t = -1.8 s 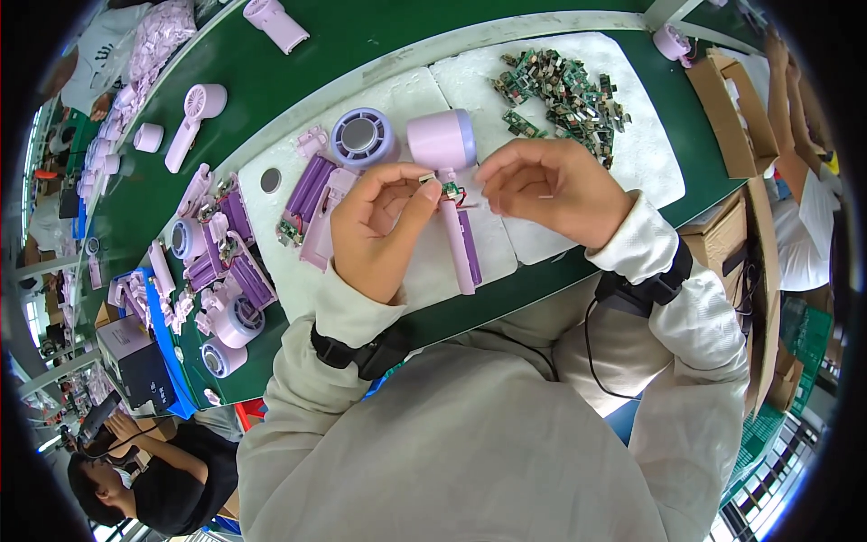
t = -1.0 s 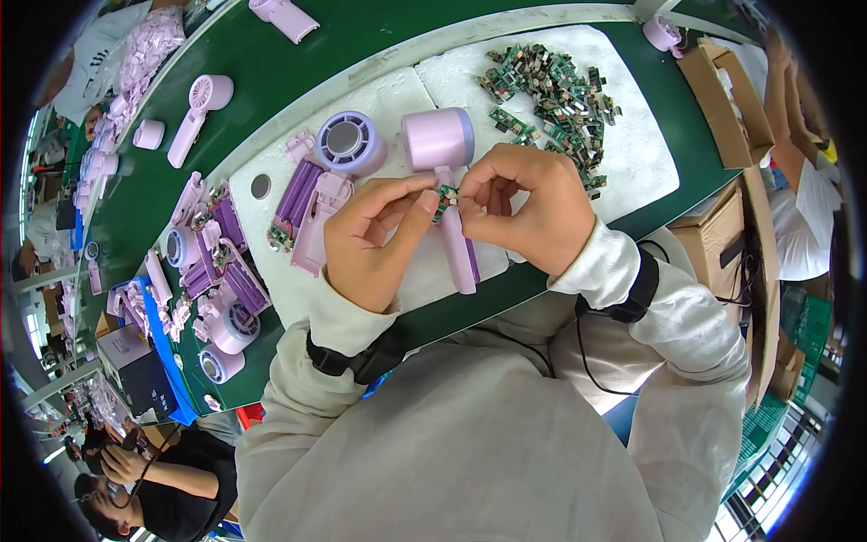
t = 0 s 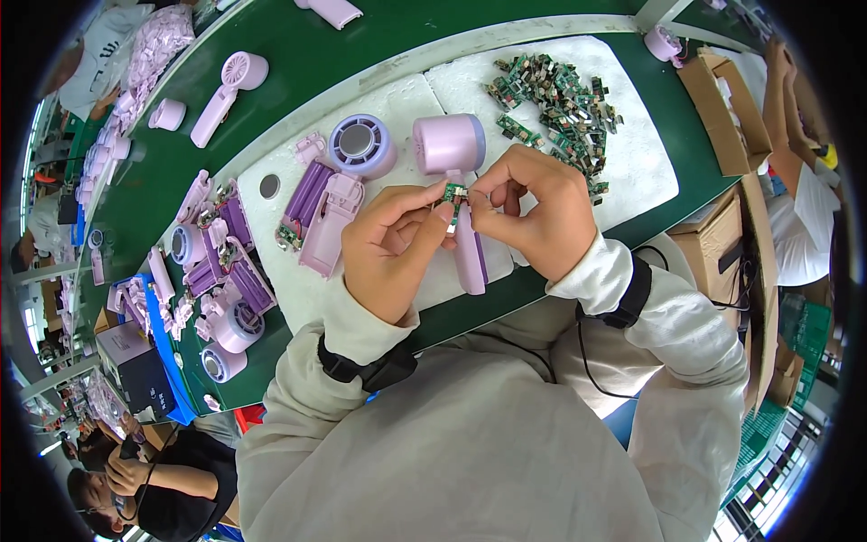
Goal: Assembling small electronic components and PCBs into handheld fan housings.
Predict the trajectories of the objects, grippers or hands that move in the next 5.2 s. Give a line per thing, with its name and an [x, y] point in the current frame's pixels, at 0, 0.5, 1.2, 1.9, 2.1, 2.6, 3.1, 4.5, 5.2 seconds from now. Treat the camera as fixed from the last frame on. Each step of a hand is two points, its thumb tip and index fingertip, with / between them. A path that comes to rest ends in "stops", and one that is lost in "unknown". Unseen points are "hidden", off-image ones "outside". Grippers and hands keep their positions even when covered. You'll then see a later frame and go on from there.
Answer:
pink handheld fan with batteries: [458, 190] [459, 189] [449, 171] [434, 199] [450, 112] outside outside stops
small green circuit board: [454, 203] [457, 201] [444, 195] [467, 192] [490, 81] outside outside hidden hidden
pink handheld fan housing: [329, 9] [329, 9] [329, 9] [329, 9] [329, 9] [329, 9] [329, 9] [329, 9] [438, 132]
left hand: [442, 217]/[448, 185] [442, 215]/[444, 186] [433, 217]/[436, 185] [440, 225]/[422, 188] [455, 213]/[426, 168] [518, 152]/[522, 120] [501, 158]/[507, 138] [474, 150]/[483, 125] [437, 161]/[425, 136]
right hand: [479, 205]/[487, 195] [476, 202]/[484, 195] [459, 205]/[461, 197] [477, 199]/[473, 184] [505, 71]/[495, 82] outside outside outside [500, 155]/[475, 102]

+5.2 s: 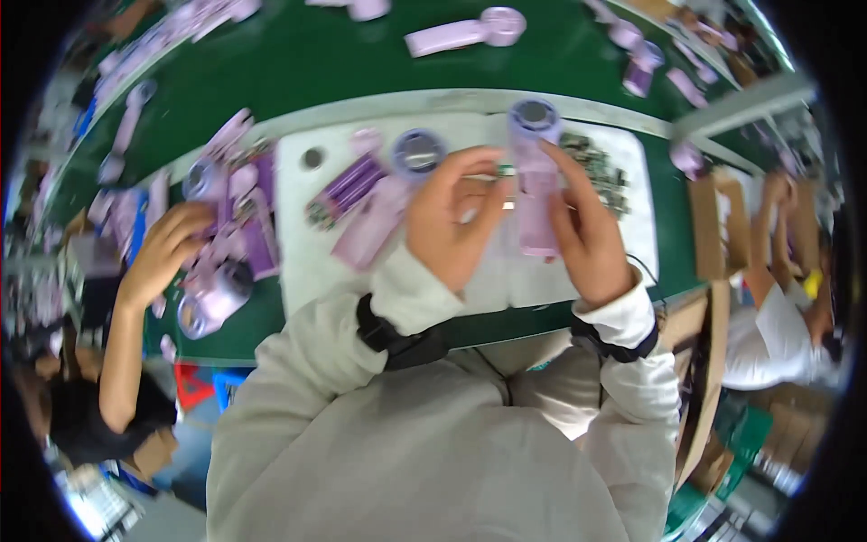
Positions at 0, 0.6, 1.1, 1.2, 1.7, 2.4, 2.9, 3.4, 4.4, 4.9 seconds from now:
pink handheld fan housing: [536, 173] [519, 231] [510, 231] [513, 232] [522, 226] [534, 247] [531, 247] [531, 245] [529, 243] [536, 244]
small green circuit board: [507, 183] [519, 302] [483, 219] [482, 213] [491, 217] [511, 244] [510, 249] [508, 247] [508, 237] [527, 239]
left hand: [508, 191]/[506, 167] [517, 318]/[531, 300] [490, 244]/[494, 217] [481, 233]/[483, 205] [487, 230]/[492, 199] [501, 252]/[521, 230] [501, 253]/[521, 234] [501, 250]/[516, 236] [499, 245]/[511, 220] [501, 256]/[520, 231]
right hand: [554, 207]/[550, 157] [531, 260]/[511, 245] [507, 238]/[498, 222] [506, 242]/[497, 226] [516, 233]/[511, 218] [535, 257]/[530, 242] [534, 259]/[532, 243] [528, 253]/[528, 239] [532, 247]/[532, 232] [538, 253]/[541, 244]

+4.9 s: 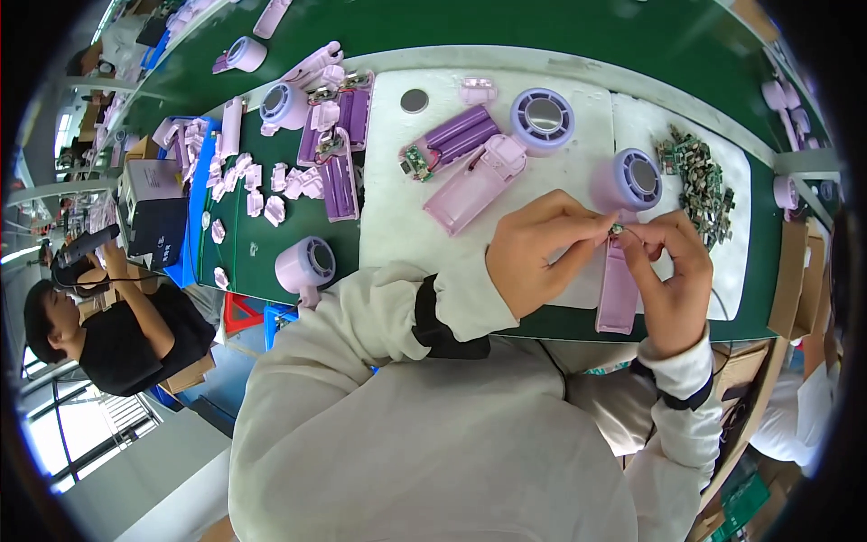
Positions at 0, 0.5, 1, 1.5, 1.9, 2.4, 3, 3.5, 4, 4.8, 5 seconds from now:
pink handheld fan housing: [625, 237] [607, 222] [663, 118] outside stops
small green circuit board: [616, 230] [591, 206] [653, 90] outside outside outside outside outside outside hidden hidden
pink handheld fan housing: hidden hidden outside outside outside hidden [730, 272] [701, 259] [691, 264] [628, 242] [615, 245]
small green circuit board: hidden hidden hidden hidden hidden hidden hidden [593, 197] [554, 206] [608, 254] [618, 273]
left hand: [587, 244]/[612, 220] [581, 222]/[603, 194] [587, 221]/[591, 185] [649, 270]/[667, 244] [648, 273]/[660, 254] [643, 253]/[665, 229] [635, 246]/[645, 232] [596, 214]/[598, 189] [559, 208]/[559, 187] [602, 268]/[611, 244] [608, 288]/[619, 268]
right hand: [626, 247]/[630, 239] [615, 224]/[621, 215] [682, 98]/[663, 97] outside [654, 4]/outside [804, 118]/[796, 103] [693, 202]/[714, 169] [630, 189]/[669, 180] [614, 235]/[609, 206] [613, 258]/[602, 240] [620, 253]/[613, 230]

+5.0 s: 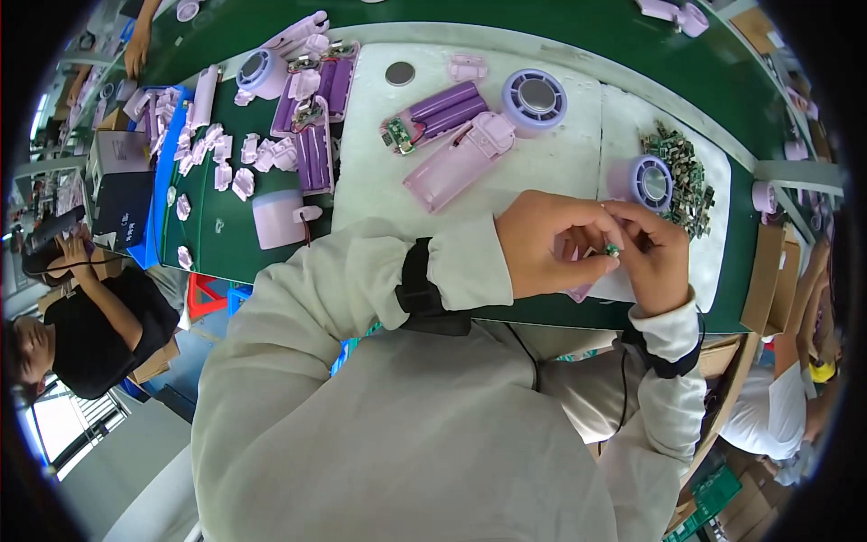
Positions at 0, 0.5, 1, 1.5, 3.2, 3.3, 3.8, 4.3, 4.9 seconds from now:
pink handheld fan housing: [616, 220] [609, 221] [618, 214] [628, 206] [616, 204] [616, 204] [619, 201] [617, 195] [696, 156]
small green circuit board: [611, 251] [587, 188] [593, 176] [606, 186] [605, 188] [605, 188] [616, 189] [634, 179] hidden
left hand: [601, 266]/[612, 246] [588, 211]/[592, 187] [580, 196]/[588, 169] [586, 202]/[594, 169] [583, 199]/[595, 180] [583, 201]/[598, 183] [585, 204]/[605, 185] [575, 203]/[608, 177] [613, 239]/[636, 199]
right hand: [609, 232]/[603, 208] [604, 225]/[602, 208] [599, 220]/[599, 205] [611, 208]/[612, 195] [612, 214]/[614, 203] [615, 214]/[619, 205] [613, 210]/[620, 198] [602, 206]/[609, 202] [710, 138]/[700, 136]

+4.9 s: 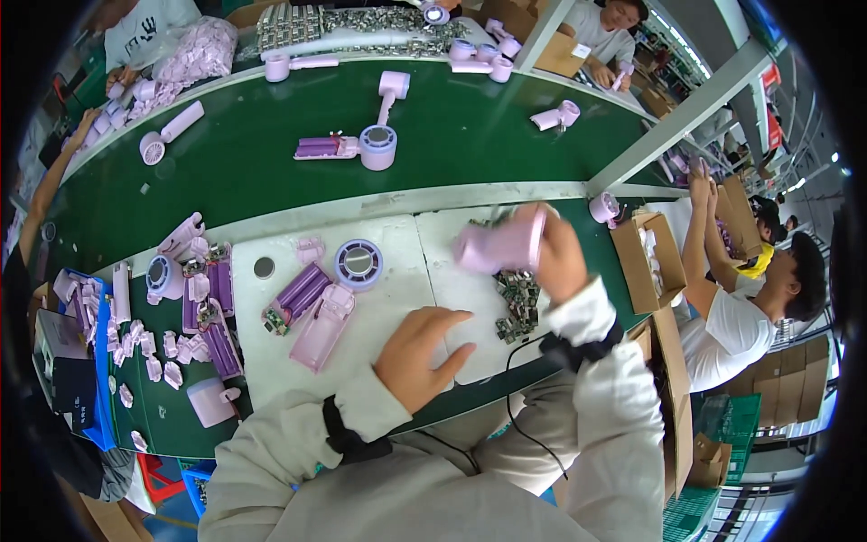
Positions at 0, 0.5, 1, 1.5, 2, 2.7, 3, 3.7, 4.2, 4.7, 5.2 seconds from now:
pink handheld fan housing: [501, 244] [459, 111] [566, 135] stops
pink handheld fan housing: [390, 95] [390, 95] [416, 76] [443, 272] [406, 291] [449, 309] [436, 303] [436, 308] [440, 319] stops
small green circuit board: hidden hidden hidden [429, 343] [402, 327] [426, 351] [412, 340] [390, 311] [407, 322] [410, 310] [403, 315]
left hand: [461, 344]/[464, 307] [491, 338]/[494, 319] [496, 315]/[497, 307] [431, 353]/[434, 337] [401, 342]/[399, 323] [417, 359]/[418, 345] [405, 348]/[410, 338] [390, 325]/[392, 300] [401, 337]/[405, 310] stops
right hand: [512, 218]/[505, 219] [458, 82]/[466, 92] [426, 94]/[433, 99] [478, 321]/[478, 307] [421, 332]/[402, 306] [437, 335]/[430, 323] [430, 325]/[418, 312] [427, 318]/[422, 307] [427, 322]/[426, 314] [424, 329]/[422, 316] [436, 332]/[420, 313]

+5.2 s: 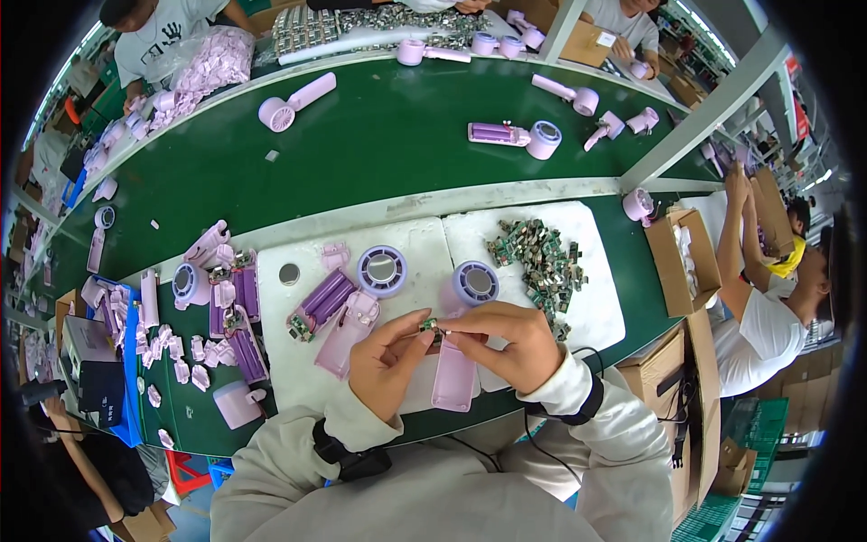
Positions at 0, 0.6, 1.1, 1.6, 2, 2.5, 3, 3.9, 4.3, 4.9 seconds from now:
pink handheld fan housing: [463, 332] [470, 333] [469, 330] [473, 329] [462, 328] [463, 323] [526, 149] [490, 130] stops
small green circuit board: [429, 327] [439, 330] [443, 325] [445, 330] [434, 324] [444, 320] [515, 121] [477, 116] stops
pink handheld fan with batteries: [519, 137] [519, 137] [519, 137] [519, 137] [519, 137] [519, 137] [519, 137] [600, 139] [594, 147] [586, 279]
left hand: [426, 342]/[428, 317] [430, 344]/[436, 321] [432, 346]/[440, 319] [438, 348]/[447, 321] [432, 341]/[441, 314] [446, 347]/[452, 315] [527, 278]/[506, 225] [508, 272]/[495, 259] [520, 275]/[501, 252] [497, 262]/[480, 251]
right hand: [462, 343]/[447, 325] [467, 341]/[459, 330] [464, 341]/[462, 329] [474, 334]/[469, 325] [456, 340]/[461, 332] [473, 334]/[476, 324] [530, 127]/[524, 118] [611, 145]/[627, 134] [613, 144]/[627, 113] [609, 253]/[622, 183]

